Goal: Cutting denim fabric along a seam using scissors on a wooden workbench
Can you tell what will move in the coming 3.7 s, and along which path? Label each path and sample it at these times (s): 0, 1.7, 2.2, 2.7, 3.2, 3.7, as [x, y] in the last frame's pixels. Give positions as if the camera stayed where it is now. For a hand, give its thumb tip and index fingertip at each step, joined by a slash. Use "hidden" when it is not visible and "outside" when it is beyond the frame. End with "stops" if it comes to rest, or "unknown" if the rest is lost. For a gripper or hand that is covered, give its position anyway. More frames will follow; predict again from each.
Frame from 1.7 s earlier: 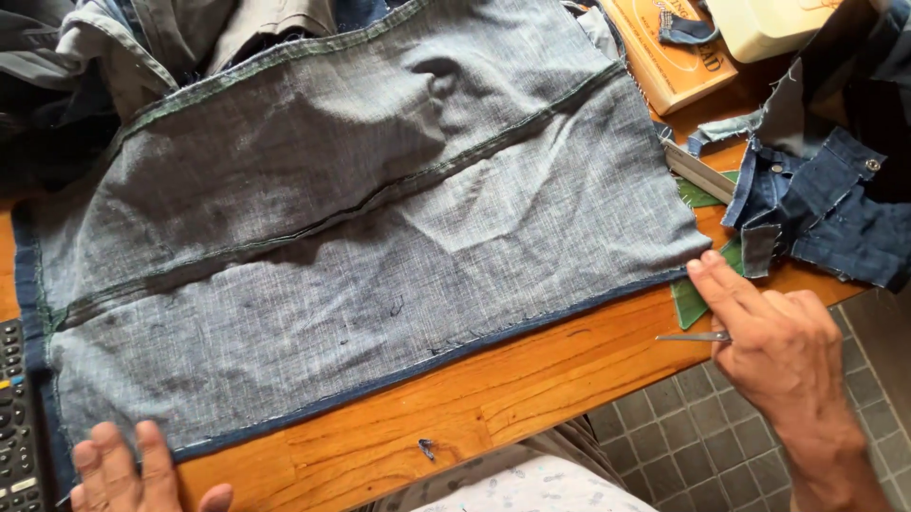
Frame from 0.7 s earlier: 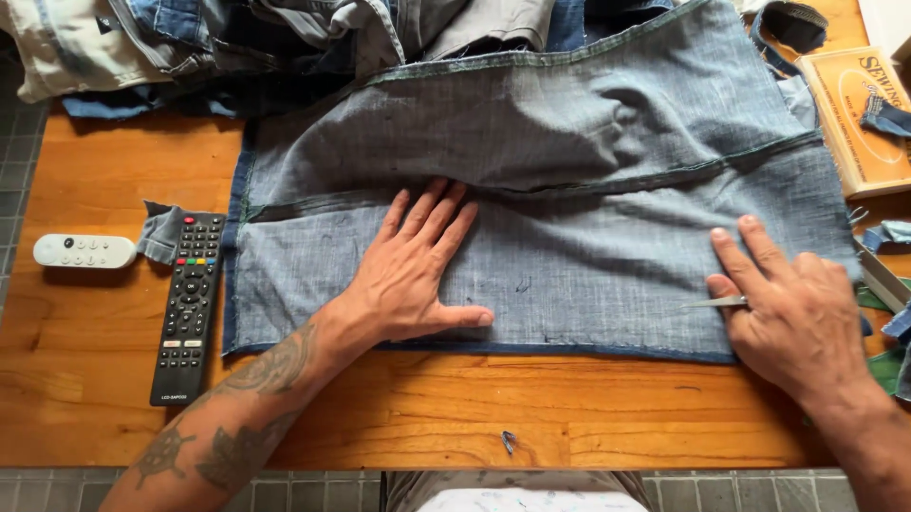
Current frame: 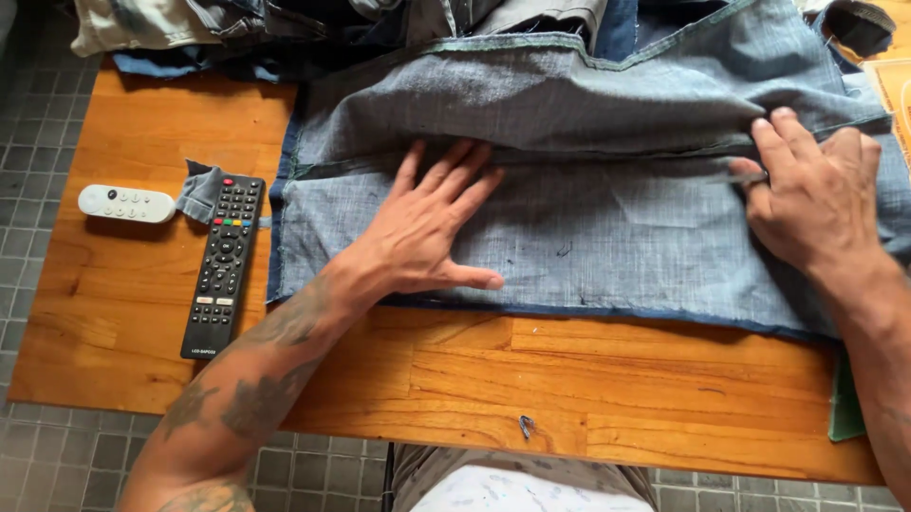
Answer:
large denim panel with seam: [584, 178] [552, 171] stops
gray-handled scissors: [749, 176] [733, 65] stops
long white ruler stick: hidden hidden hidden [574, 240] [492, 274] [581, 270]
black remote control: [223, 266] [223, 266] [223, 266] [223, 266] [213, 263] [203, 264]
left hand: [502, 286]/[502, 168] [504, 370]/[507, 266] [462, 352]/[411, 263] [352, 355]/[303, 285] [265, 328]/[250, 310] [368, 300]/[350, 231]

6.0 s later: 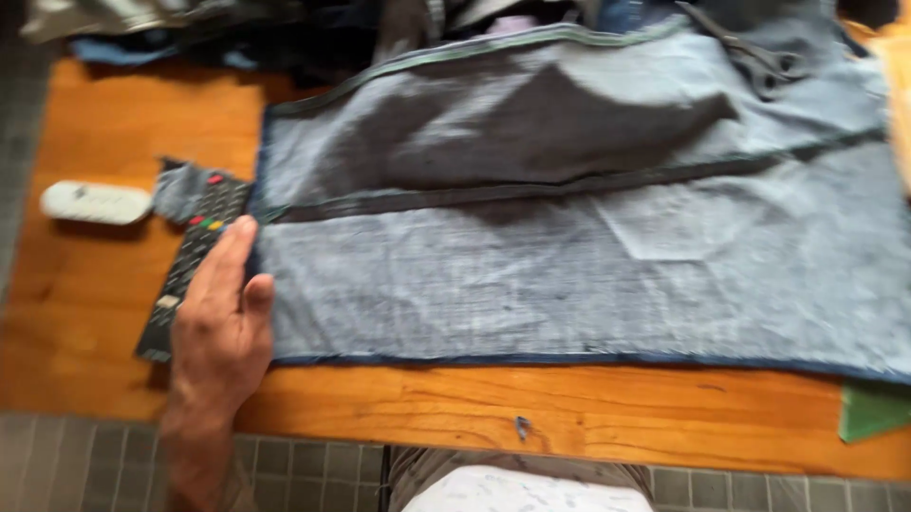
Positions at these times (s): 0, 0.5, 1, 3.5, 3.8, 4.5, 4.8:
large denim panel with seam: [584, 206] [494, 209] [534, 201] [524, 137] [542, 157] [505, 204] [501, 245]
gray-handled scissors: [743, 51] [743, 51] [743, 51] [743, 51] [743, 51] [631, 359] [627, 434]
left hand: [264, 284]/[251, 230] [327, 331]/[293, 277] [353, 333]/[299, 260] unknown

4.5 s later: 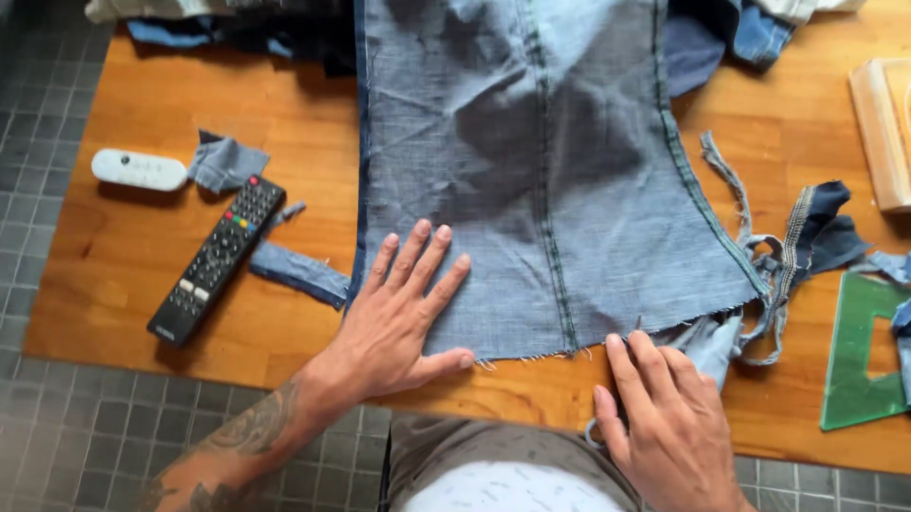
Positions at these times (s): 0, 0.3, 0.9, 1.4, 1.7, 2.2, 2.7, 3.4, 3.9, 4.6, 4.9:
large denim panel with seam: [527, 178] [521, 214] [525, 216] [523, 210] [523, 204] [527, 205] [520, 223] [513, 236] [514, 243] stops
gray-handled scissors: [636, 333] [629, 404] [639, 421] [626, 426] [627, 432] [631, 421] [618, 483] [587, 432] [589, 411] [590, 415] [594, 420]
left hand: [476, 362]/[470, 262] [463, 375]/[456, 300] [499, 374]/[549, 369] [523, 367]/[574, 353] [537, 356]/[589, 360] [562, 338]/[577, 382] [560, 344]/[578, 367] [558, 371]/[571, 407] [560, 383]/[602, 393] [564, 396]/[608, 419] [566, 399]/[614, 387]
right hand: [600, 389]/[614, 339] [619, 427]/[636, 402] [640, 445]/[653, 417] [672, 461]/[645, 425] [669, 448]/[648, 423] [668, 443]/[656, 420] outside/[611, 500] [602, 494]/[571, 449] [596, 461]/[574, 425] [597, 468]/[576, 434] [597, 478]/[578, 434]

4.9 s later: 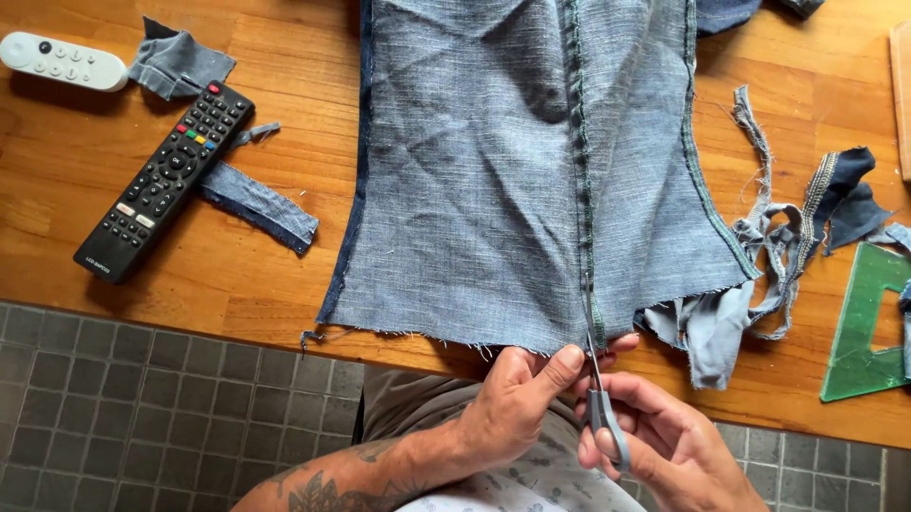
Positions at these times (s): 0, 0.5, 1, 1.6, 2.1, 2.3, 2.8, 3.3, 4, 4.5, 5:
large denim panel with seam: [535, 174] [533, 170] [535, 170] [529, 170] [536, 173] [532, 173] [534, 171] [535, 170] [551, 147] stops
gray-handled scissors: [596, 378] [600, 369] [604, 356] [604, 341] [613, 326] [609, 319] [612, 312] [614, 300] [665, 267] [671, 287] [629, 318]
left hand: [582, 352]/[630, 342] [587, 361]/[621, 373] [587, 364]/[610, 427] [586, 369]/[608, 422] [585, 374]/[589, 423] [587, 374]/[578, 426] [585, 373]/[529, 413] [587, 375]/[528, 413] [580, 361]/[652, 316] [534, 267]/[653, 272] [569, 330]/[564, 360]
right hand: [603, 439]/[580, 392] [613, 431]/[584, 387] [625, 416]/[595, 367] [620, 397]/[600, 354] [627, 386]/[601, 344] [624, 383]/[598, 341] [622, 373]/[595, 332] [631, 361]/[604, 318] [718, 353]/[634, 292] [703, 389]/[638, 312] [662, 401]/[612, 342]

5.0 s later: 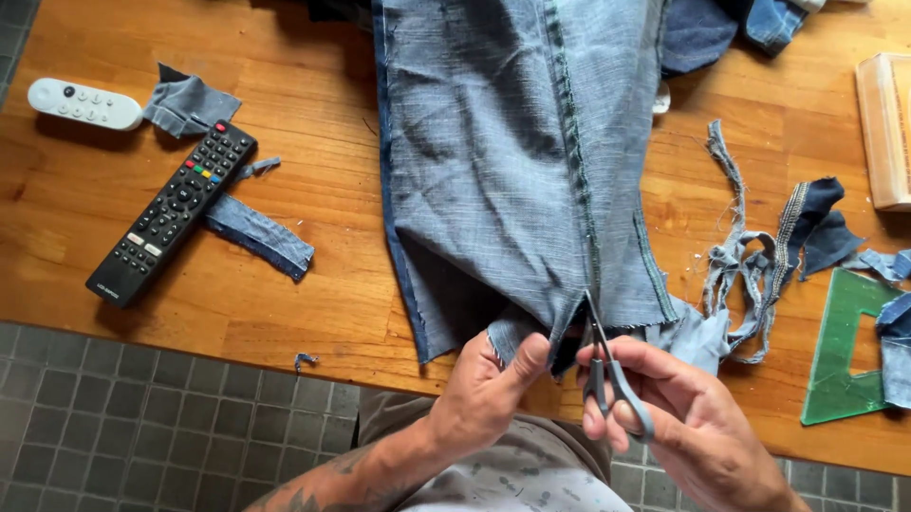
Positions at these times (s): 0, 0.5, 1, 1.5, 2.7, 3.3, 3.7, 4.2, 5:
gray-handled scissors: [598, 333] [569, 326] [575, 318] [571, 300] [578, 294] [576, 287] [575, 278] [577, 275] [592, 265]
left hand: [541, 345]/[540, 374] [531, 363]/[562, 393] [524, 357]/[498, 383] [516, 354]/[495, 384] [517, 376]/[489, 401] [511, 382]/[485, 409] [514, 390]/[482, 415] [517, 396]/[486, 420] [515, 403]/[468, 420]
right hand: [625, 412]/[583, 356] [580, 393]/[562, 345] [593, 383]/[572, 336] [601, 367]/[562, 326] [597, 367]/[566, 328] [598, 357]/[567, 316] [597, 349]/[566, 310] [599, 341]/[568, 305] [617, 325]/[577, 291]

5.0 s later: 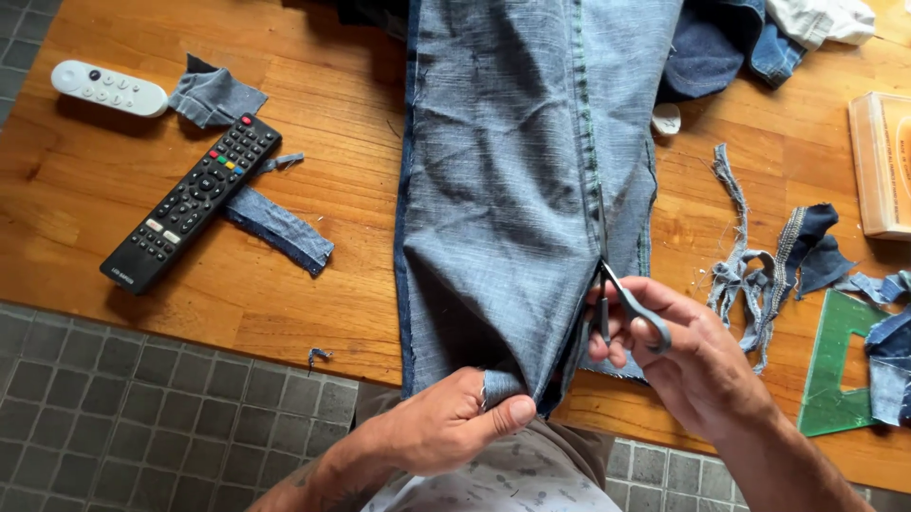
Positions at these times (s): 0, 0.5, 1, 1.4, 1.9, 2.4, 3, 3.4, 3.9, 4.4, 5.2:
gray-handled scissors: [606, 273] [601, 260] [597, 247] [595, 239] [588, 230] [587, 218] [587, 198] [587, 185] [586, 183] [578, 264] [576, 250]
left hand: [528, 404]/[480, 420] [520, 405]/[474, 420] [515, 406]/[471, 421] [512, 411]/[471, 424] [508, 414]/[494, 433] [510, 416]/[541, 408] [511, 424]/[528, 430] [510, 423]/[542, 414] [510, 423]/[464, 434] [386, 487]/[334, 484] [558, 245]/[561, 238]
right hand: [631, 331]/[589, 298] [629, 318]/[592, 289] [618, 308]/[587, 277] [620, 300]/[583, 270] [612, 290]/[578, 260] [622, 272]/[578, 245] [618, 242]/[581, 229] [619, 229]/[589, 213] [615, 238]/[580, 210] [592, 331]/[560, 296] [584, 297]/[559, 274]

